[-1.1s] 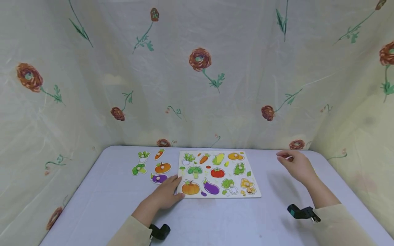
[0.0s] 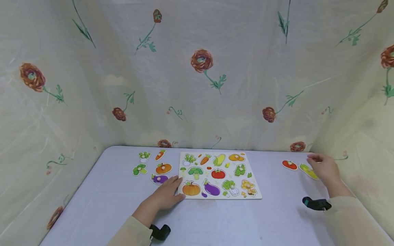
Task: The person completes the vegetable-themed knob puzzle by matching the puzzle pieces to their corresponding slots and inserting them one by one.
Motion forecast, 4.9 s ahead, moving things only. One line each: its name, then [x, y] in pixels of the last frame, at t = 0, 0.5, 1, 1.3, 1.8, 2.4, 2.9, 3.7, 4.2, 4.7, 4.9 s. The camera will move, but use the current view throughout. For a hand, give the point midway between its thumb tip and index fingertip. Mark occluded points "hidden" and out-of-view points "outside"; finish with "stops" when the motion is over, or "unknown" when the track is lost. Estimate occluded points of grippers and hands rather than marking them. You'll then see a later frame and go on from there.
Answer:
yellow corn puzzle piece: [308, 172] [308, 172] [307, 169] [306, 169] [307, 170] [298, 167] [284, 163] [253, 158] [232, 159] [221, 162] [220, 162]
right hand: [308, 156] [308, 164] [308, 166] [308, 166] [309, 167] [300, 163] [286, 159] [257, 153] [236, 155] [227, 156] [226, 157]

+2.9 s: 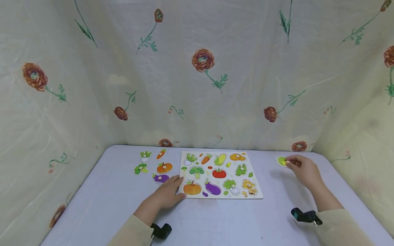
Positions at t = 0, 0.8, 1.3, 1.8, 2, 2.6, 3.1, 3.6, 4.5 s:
yellow corn puzzle piece: [285, 163] [254, 157] [233, 158] [222, 161] stops
right hand: [287, 159] [258, 153] [237, 154] [228, 156] stops

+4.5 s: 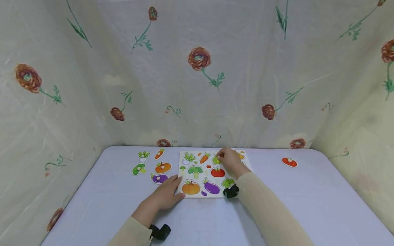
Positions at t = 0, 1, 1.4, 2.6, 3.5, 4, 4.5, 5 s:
red tomato puzzle piece: [289, 162] [289, 162] [289, 162] [289, 162] [289, 162] [288, 161] [287, 162] [281, 161]
right hand: [224, 155] [234, 150] [246, 150] [287, 151] [292, 157] [291, 158] [289, 158] [283, 157]

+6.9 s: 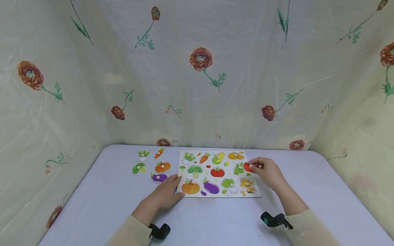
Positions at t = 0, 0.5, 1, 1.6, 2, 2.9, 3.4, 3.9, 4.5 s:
red tomato puzzle piece: [249, 167] [231, 168] [221, 170] [217, 173] stops
right hand: [252, 163] [236, 164] [226, 164] [222, 167] [222, 167] [225, 165] [240, 164] [255, 170] [260, 181]

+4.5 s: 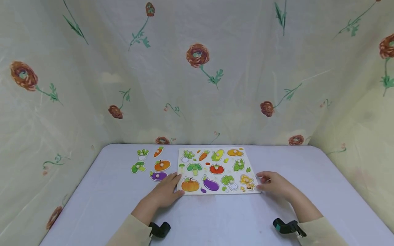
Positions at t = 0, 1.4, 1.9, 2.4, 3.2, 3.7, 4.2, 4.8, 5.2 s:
purple eggplant puzzle piece: [159, 176] [159, 176] [159, 176] [159, 176] [159, 176] [158, 177] [158, 176] [160, 178] [168, 178]

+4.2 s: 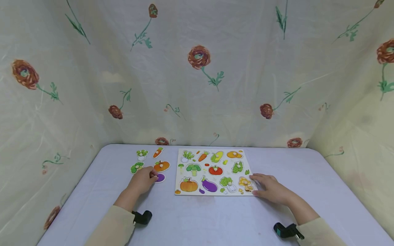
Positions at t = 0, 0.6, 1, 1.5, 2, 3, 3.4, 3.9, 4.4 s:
purple eggplant puzzle piece: [158, 177] [159, 179] [168, 178] [182, 178] [200, 181] [209, 186] stops
left hand: [168, 174] [169, 174] [178, 174] [191, 173] [207, 176] [217, 181] [217, 181] [216, 180] [205, 171]

